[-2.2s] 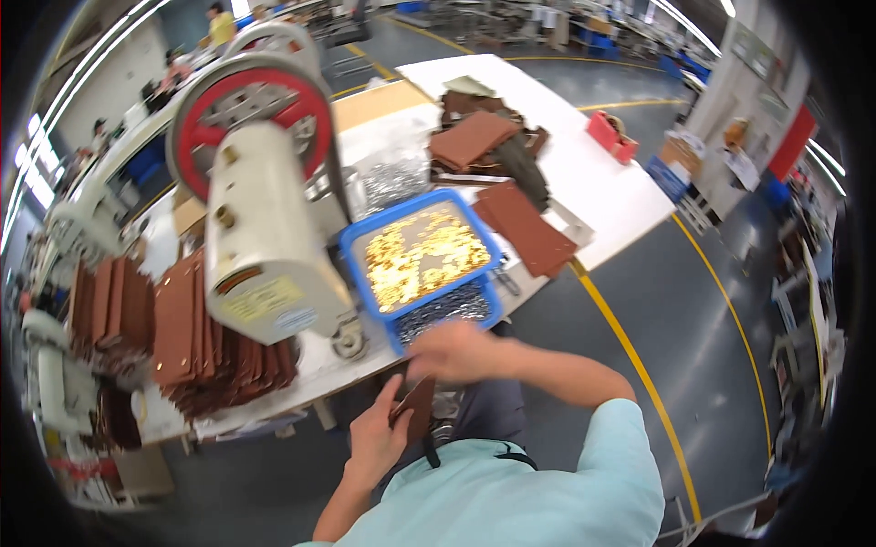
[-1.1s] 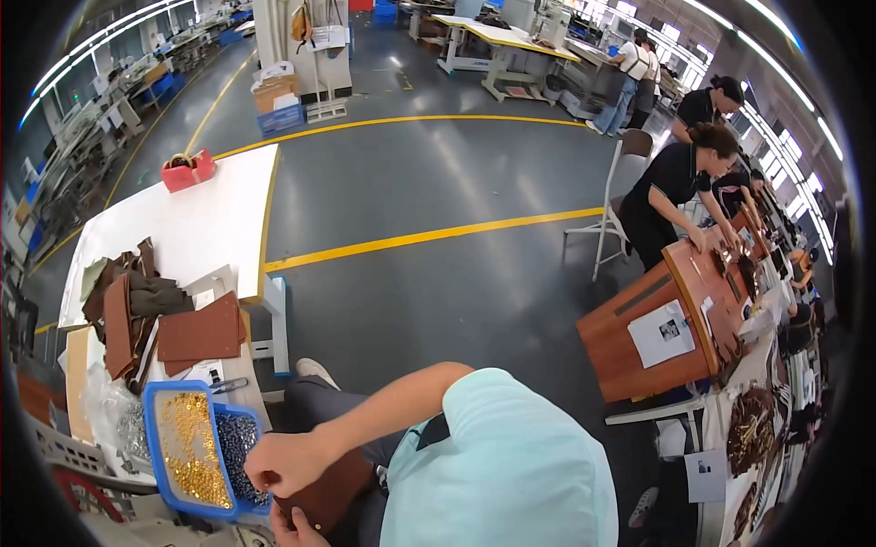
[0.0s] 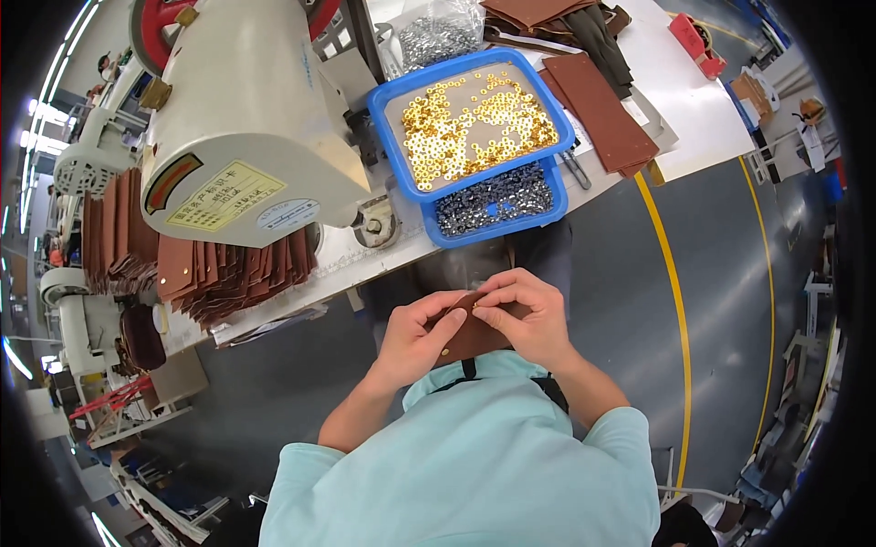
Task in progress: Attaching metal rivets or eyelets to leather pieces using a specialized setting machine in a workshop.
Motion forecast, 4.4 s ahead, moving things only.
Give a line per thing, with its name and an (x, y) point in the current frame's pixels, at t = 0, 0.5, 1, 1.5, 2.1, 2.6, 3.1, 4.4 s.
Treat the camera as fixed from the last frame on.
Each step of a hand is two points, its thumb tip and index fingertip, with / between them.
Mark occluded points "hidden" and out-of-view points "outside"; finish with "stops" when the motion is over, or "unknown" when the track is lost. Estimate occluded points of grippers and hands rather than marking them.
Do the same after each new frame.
brown leather panel: (472, 332) (488, 317) (481, 306) (475, 301) (462, 309) (454, 321) (463, 321) (463, 301)
left hand: (460, 314)/(472, 295) (461, 323)/(466, 308) (457, 327)/(457, 318) (461, 335)/(461, 336) (457, 342)/(460, 337) (459, 348)/(464, 342) (462, 345)/(463, 340) (429, 269)/(420, 257)
right hand: (480, 315)/(482, 306) (502, 246)/(498, 237) (507, 198)/(509, 194) (511, 192)/(512, 189) (488, 316)/(480, 311) (485, 339)/(481, 335) (484, 346)/(476, 328) (497, 325)/(504, 301)

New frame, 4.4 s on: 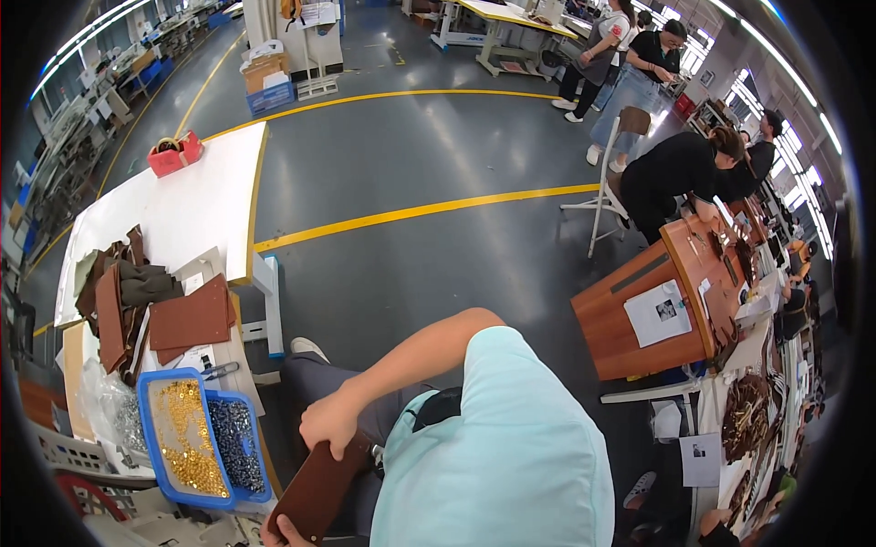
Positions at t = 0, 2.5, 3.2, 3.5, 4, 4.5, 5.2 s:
brown leather panel: (318, 488) (322, 503) (312, 510) (307, 506) (319, 490) (313, 510) (326, 486)
left hand: (282, 511)/(279, 510) (271, 500)/(268, 494) (287, 508)/(271, 491) (293, 506)/(277, 491) (321, 501)/(307, 498) (334, 510)/(318, 516) (333, 507)/(322, 507)
right hand: (346, 463)/(329, 451) (257, 503)/(251, 499) (285, 488)/(274, 487) (291, 491)/(281, 488) (262, 441)/(255, 439) (249, 419)/(249, 414) (251, 416)/(246, 416)

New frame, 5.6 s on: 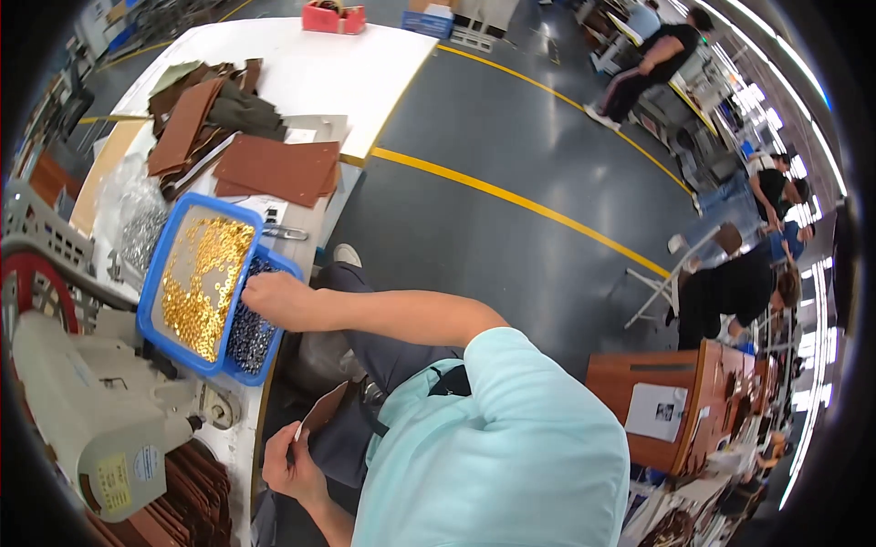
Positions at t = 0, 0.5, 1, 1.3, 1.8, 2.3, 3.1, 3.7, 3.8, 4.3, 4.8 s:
brown leather panel: (323, 409) (311, 430) (326, 435) (325, 435) (319, 428) (330, 439) (311, 422) (307, 428) (304, 425) stops
left hand: (298, 433)/(291, 429) (333, 433)/(324, 434) (328, 437)/(314, 441) (331, 441)/(320, 441) (322, 446)/(318, 441) (345, 439)/(312, 425) (316, 435)/(304, 430) (292, 439)/(277, 421) (295, 439)/(280, 422) (302, 431)/(272, 409) (302, 425)/(289, 408)
right hand: (265, 309)/(261, 305) (326, 412)/(313, 415) (328, 423)/(314, 429) (325, 423)/(312, 434) (328, 426)/(309, 422) (330, 425)/(328, 429) (227, 276)/(225, 270) (231, 318)/(229, 315) (263, 361)/(258, 357) (302, 404)/(294, 400) (305, 411)/(294, 403)

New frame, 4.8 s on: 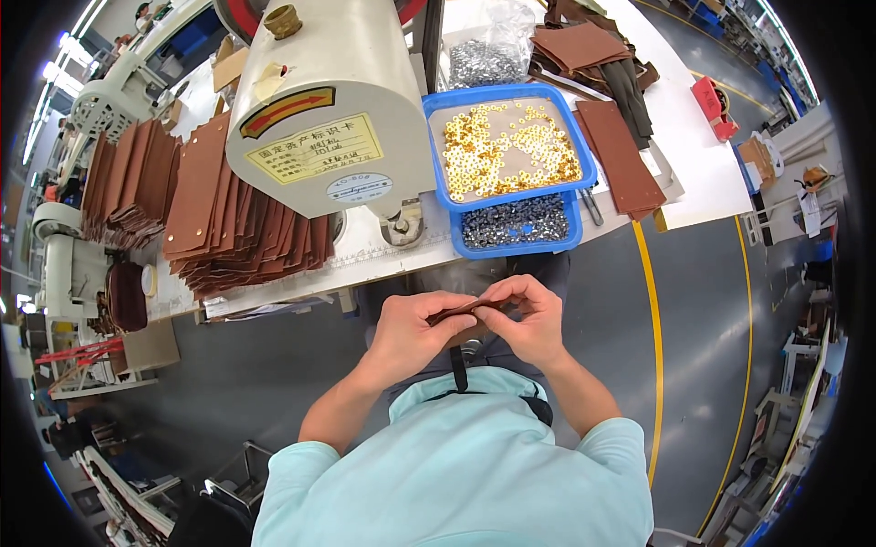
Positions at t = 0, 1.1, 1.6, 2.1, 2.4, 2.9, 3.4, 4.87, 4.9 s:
brown leather panel: (465, 315) (479, 321) (456, 320) (466, 324) (471, 338) (503, 328) (511, 318) (549, 330) (547, 331)
left hand: (467, 318)/(473, 296) (460, 340)/(462, 338) (464, 355)/(461, 355) (466, 356)/(470, 355) (461, 333)/(472, 336) (507, 325)/(508, 327) (521, 325)/(523, 321) (479, 270)/(482, 255) (478, 272)/(481, 256)
right hand: (482, 313)/(484, 300) (524, 225)/(522, 217) (486, 347)/(476, 325) (486, 342)/(478, 331) (477, 337)/(472, 327) (509, 330)/(503, 327) (512, 333)/(519, 317) (614, 352)/(606, 339) (616, 351)/(607, 339)

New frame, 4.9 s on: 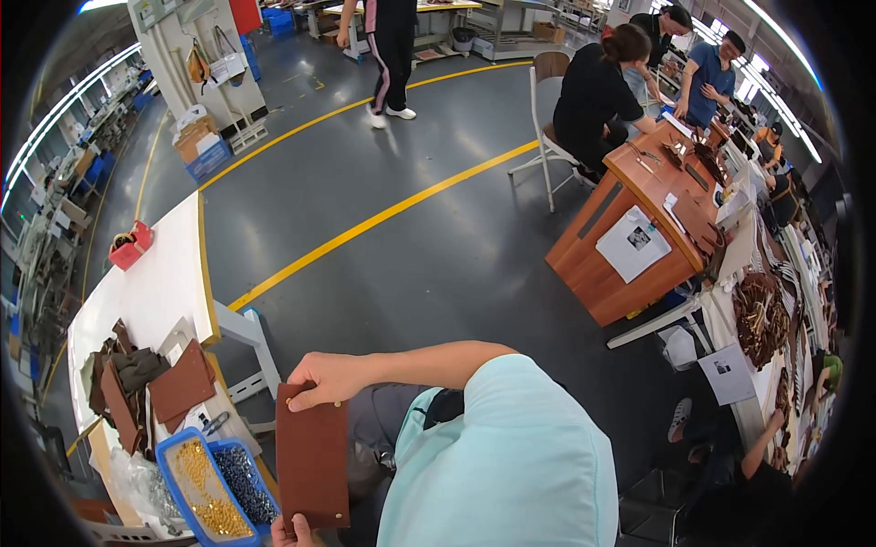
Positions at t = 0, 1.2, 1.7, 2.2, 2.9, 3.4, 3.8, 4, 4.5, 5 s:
brown leather panel: (313, 458) (292, 479) (291, 477) (274, 457) (273, 495) (290, 519) outside outside hidden hidden
left hand: (293, 515)/(284, 510) (299, 544)/(290, 534) (278, 539)/(283, 536) (285, 522)/(281, 514) outside outside outside outside unknown
right hand: (295, 409)/(295, 410) (274, 423)/(280, 409) (277, 425)/(273, 413) (274, 394)/(273, 389) (313, 443)/(309, 435) (337, 468)/(329, 466) (358, 493)/(351, 493) (381, 513)/(371, 523) (364, 491)/(358, 492) (210, 403)/(201, 396)

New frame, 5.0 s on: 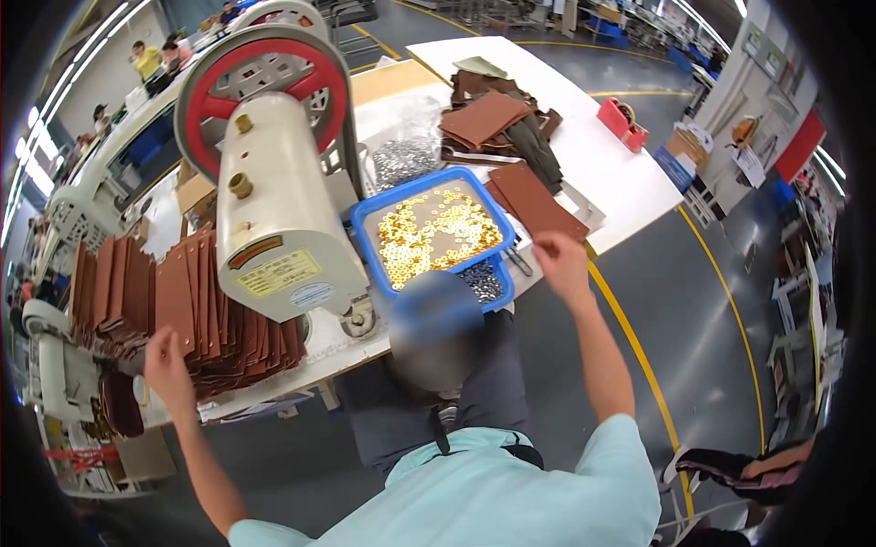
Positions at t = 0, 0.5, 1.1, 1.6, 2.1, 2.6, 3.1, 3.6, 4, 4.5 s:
brown leather panel: (538, 205) (525, 204) (542, 181) (430, 375) (413, 390) (418, 383) (428, 397) (425, 385) (437, 388) (419, 394)
left hand: (173, 340)/(167, 332) (412, 406)/(410, 400) (430, 400)/(428, 393) (398, 366)/(401, 352) (385, 368)/(393, 358) (397, 362)/(400, 347) (415, 368)/(421, 351) (427, 386)/(422, 365) (426, 397)/(423, 385) (430, 407)/(425, 405)
right hand: (532, 251)/(536, 240) (524, 241)/(550, 200) (570, 210)/(571, 197) (469, 365)/(456, 350) (432, 248)/(431, 244) (436, 264)/(439, 263) (431, 363)/(428, 355) (432, 371)/(429, 360) (450, 298)/(445, 289) (445, 360)/(440, 354)

